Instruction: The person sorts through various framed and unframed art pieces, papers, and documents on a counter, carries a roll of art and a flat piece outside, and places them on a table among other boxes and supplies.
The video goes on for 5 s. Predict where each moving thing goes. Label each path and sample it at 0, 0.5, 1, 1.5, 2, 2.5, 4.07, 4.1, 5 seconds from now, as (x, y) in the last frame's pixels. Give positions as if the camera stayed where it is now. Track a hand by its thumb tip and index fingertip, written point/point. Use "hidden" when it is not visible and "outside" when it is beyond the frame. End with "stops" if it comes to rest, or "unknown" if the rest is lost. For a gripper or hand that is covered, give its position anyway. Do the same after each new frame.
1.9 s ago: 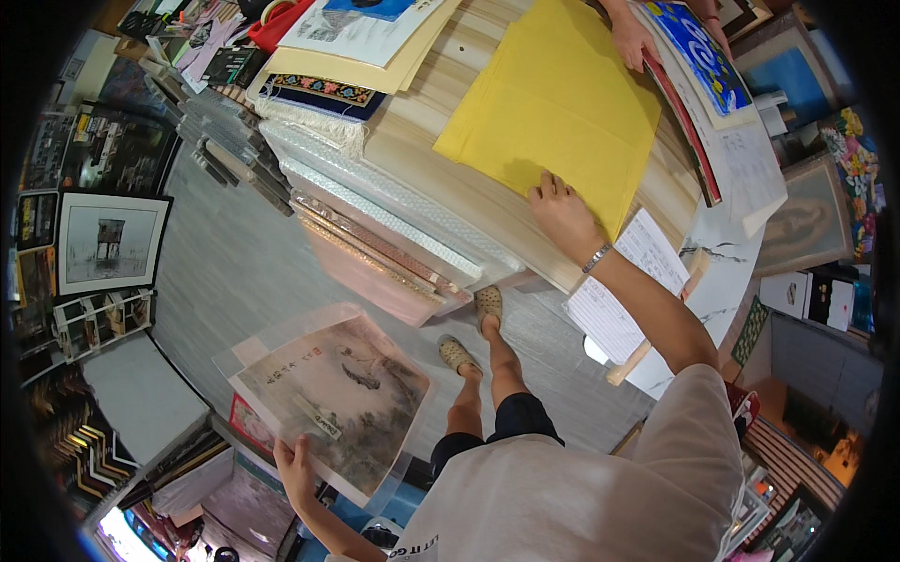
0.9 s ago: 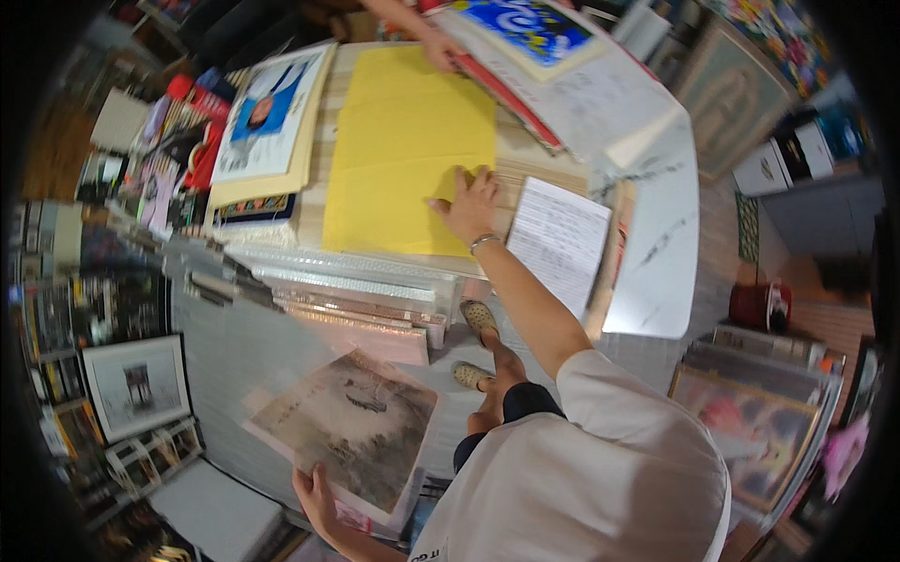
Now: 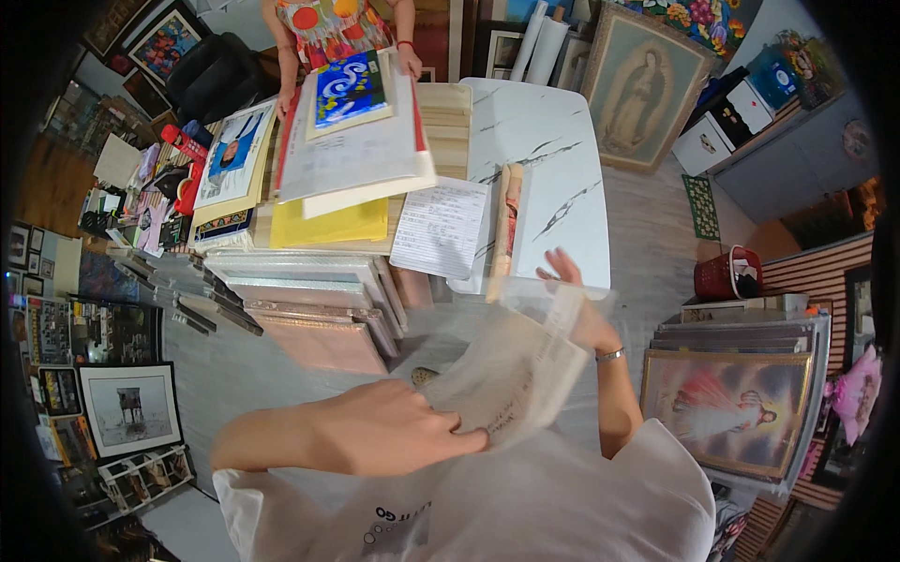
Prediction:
crane painting in clear plastic sleeve: (513, 368) (574, 250) (566, 237) (535, 220) (528, 210) stops
rolled beige and red artwork: (506, 229) (506, 229) (507, 220) (509, 203) (502, 199) stops
lined notepad with handwriting: (440, 226) (440, 226) (440, 226) (440, 226) (440, 226) (450, 225) (446, 162) (446, 162) (450, 218)
left hand: (427, 445)/(463, 433) (543, 150)/(543, 127) (505, 282)/(484, 262) (518, 265)/(494, 246) (413, 293)/(408, 302) (466, 277)/(473, 282) (479, 175)/(524, 147) (479, 175)/(523, 143) (468, 274)/(449, 251)
right hand: (540, 336)/(552, 256) (639, 262)/(635, 265) (629, 246)/(626, 250) (582, 217)/(582, 225) (578, 224)/(590, 215) stops

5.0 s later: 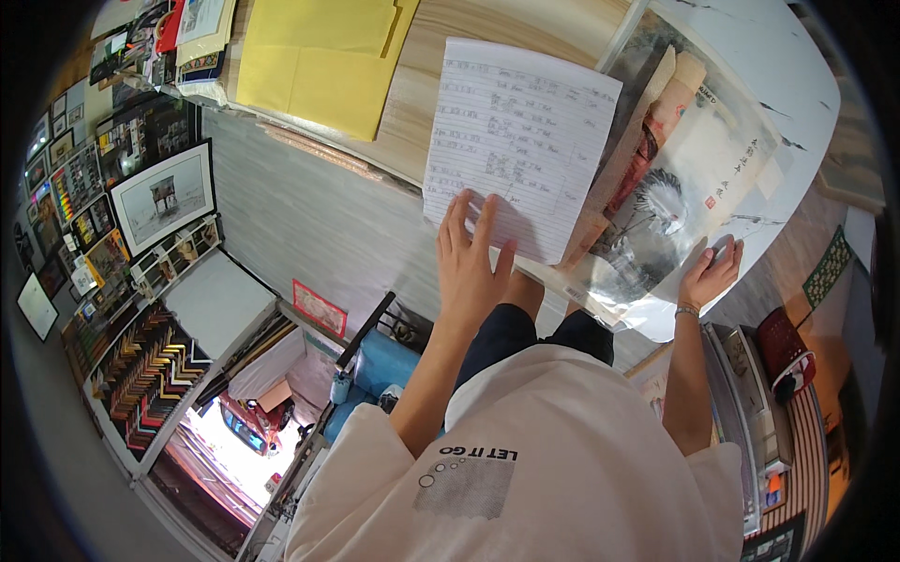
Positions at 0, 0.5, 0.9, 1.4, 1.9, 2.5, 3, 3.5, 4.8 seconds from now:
crane painting in clear plastic sleeve: (671, 176) (671, 176) (671, 176) (671, 176) (660, 171) (741, 226) (745, 264) (287, 412) (331, 425)
rolled beige and red artwork: (637, 155) (637, 155) (637, 155) (637, 155) (644, 142) (664, 162) (707, 279) (296, 490) (323, 418)
left hand: (508, 242)/(492, 197) (499, 244)/(486, 202) (502, 247)/(485, 201) (627, 251)/(624, 199) (638, 202)/(609, 173) (662, 191)/(648, 162) (667, 326)/(668, 273) (335, 479)/(318, 471) (345, 416)/(346, 420)
right hand: (712, 249)/(733, 237) (712, 247)/(733, 236) (710, 245)/(731, 235) (686, 232)/(718, 249) (677, 224)/(683, 231) (764, 305)/(775, 284) (755, 322)/(765, 301) (575, 87)/(589, 53) (389, 0)/outside

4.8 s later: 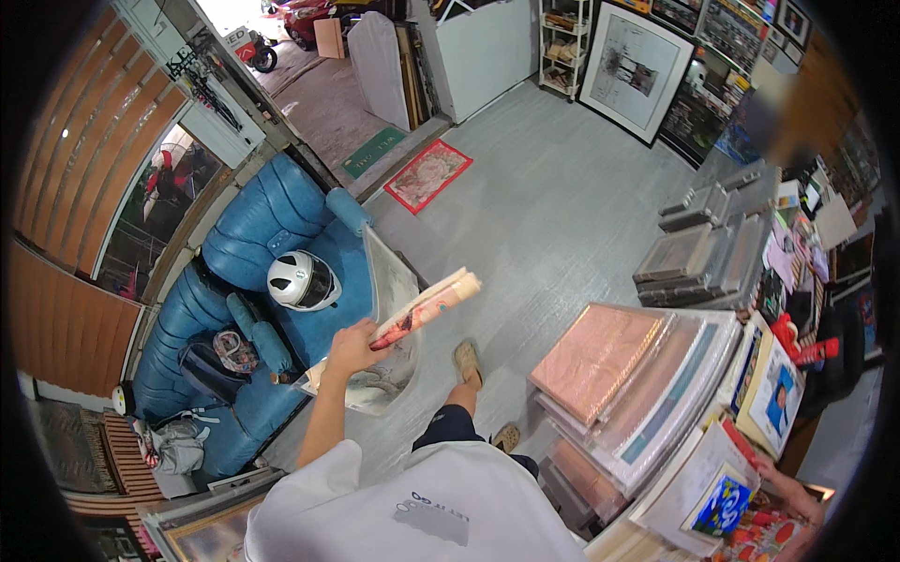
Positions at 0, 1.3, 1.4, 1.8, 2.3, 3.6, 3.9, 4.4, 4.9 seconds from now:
crane painting in clear plastic sleeve: (382, 334) (360, 97) (355, 95) (324, 81) (311, 50) (283, 46) (293, 40) outside outside
rolled beige and red artwork: (397, 327) (368, 96) (360, 95) (335, 76) (305, 58) (275, 37) (278, 36) outside outside
left hand: (389, 351)/(374, 337) (369, 108)/(360, 109) (361, 105)/(355, 107) (336, 83)/(331, 86) (304, 63)/(299, 66) (270, 45)/(269, 45) (279, 41)/(279, 42) (306, 5)/(309, 6) (350, 1)/(351, 2)
right hand: (677, 527)/(684, 535) (542, 150)/(544, 155) (528, 127)/(530, 132) (466, 115)/(471, 120) (418, 96)/(425, 100) (307, 60)/(307, 63) (319, 41)/(319, 43) outside outside

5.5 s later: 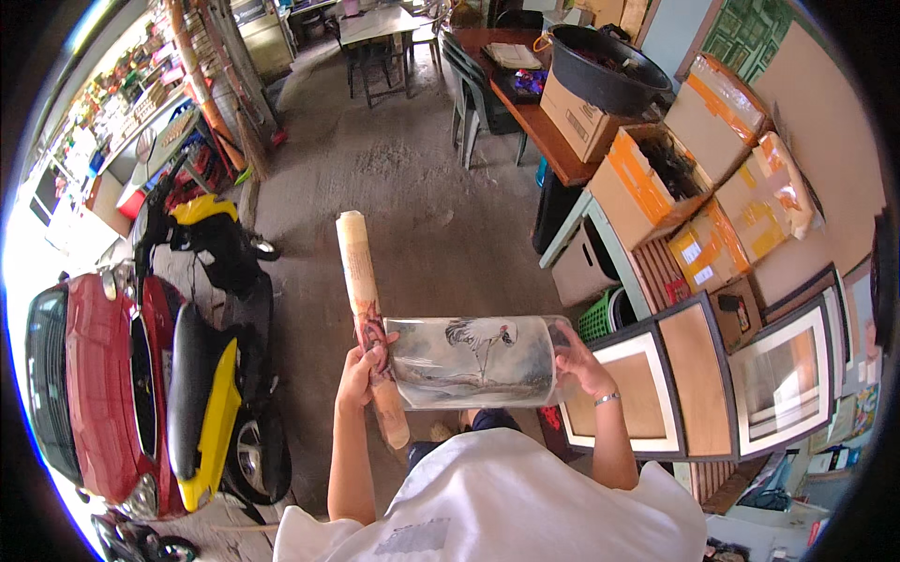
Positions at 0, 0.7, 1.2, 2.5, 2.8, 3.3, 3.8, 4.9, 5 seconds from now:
crane painting in clear plastic sleeve: (472, 362) (434, 133) (462, 20) outside (516, 33) (518, 70) (512, 39) (501, 47) (501, 47)
rolled beige and red artwork: (370, 334) (367, 108) outside outside (485, 20) (492, 54) (492, 22) (495, 40) (497, 41)
left hand: (379, 349)/(392, 339) (364, 123)/(376, 128) outside outside (482, 31)/(485, 36) (493, 64)/(495, 70) (492, 33)/(490, 36) (495, 48)/(490, 50) (497, 49)/(493, 50)
right hand: (558, 359)/(557, 325) (508, 126)/(509, 129) (523, 41)/(538, 38) (551, 3)/(551, 2) (563, 49)/(563, 49) (568, 88)/(571, 89) (548, 51)/(549, 54) (494, 52)/(507, 50) (497, 62)/(509, 59)

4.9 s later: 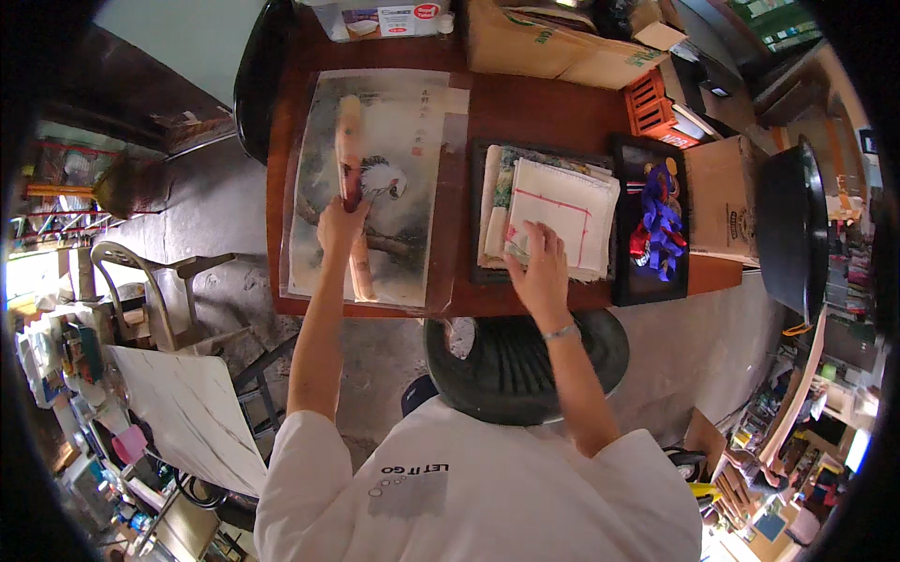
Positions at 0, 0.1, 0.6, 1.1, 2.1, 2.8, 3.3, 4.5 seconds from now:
rolled beige and red artwork: (353, 194) (364, 192) (379, 183) stops
stack of portrait photo prints: hidden hidden hidden hidden (859, 167) (859, 167) (855, 178) (846, 131)
left hand: (368, 198)/(347, 206) (380, 195)/(355, 198) (398, 248)/(362, 217) (387, 241)/(354, 218) (703, 382)/(711, 377) (802, 329)/(807, 322) (867, 253)/(869, 243) unknown
right hand: (508, 259)/(524, 224) (526, 256)/(536, 226) (570, 236)/(569, 208) (528, 283)/(538, 254) (711, 418)/(718, 412) (786, 353)/(792, 348) (860, 220)/(870, 219) unknown

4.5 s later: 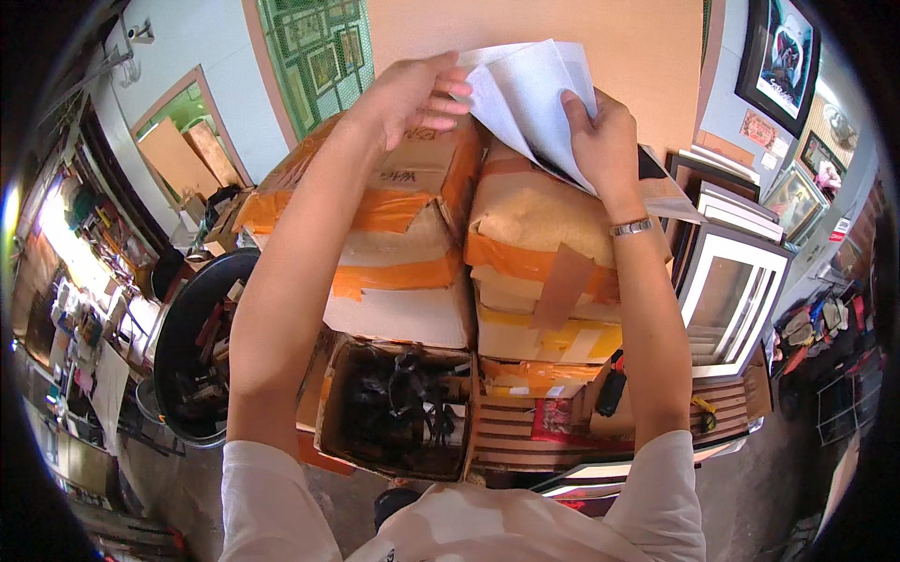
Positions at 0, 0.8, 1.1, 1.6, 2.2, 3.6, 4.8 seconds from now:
stack of portrait photo prints: (541, 112) (529, 119) (521, 69) (474, 22) (61, 278) (194, 340) (195, 369)
left hand: (456, 55)/(467, 79) (444, 67)/(461, 85) (496, 99)/(533, 133) (344, 73)/(482, 18) (37, 368)/(48, 287) (183, 336)/(198, 335) (276, 495)/(282, 491)
right hand: (567, 93)/(571, 106) (539, 114)/(553, 120) (565, 24)/(571, 13) outside unknown

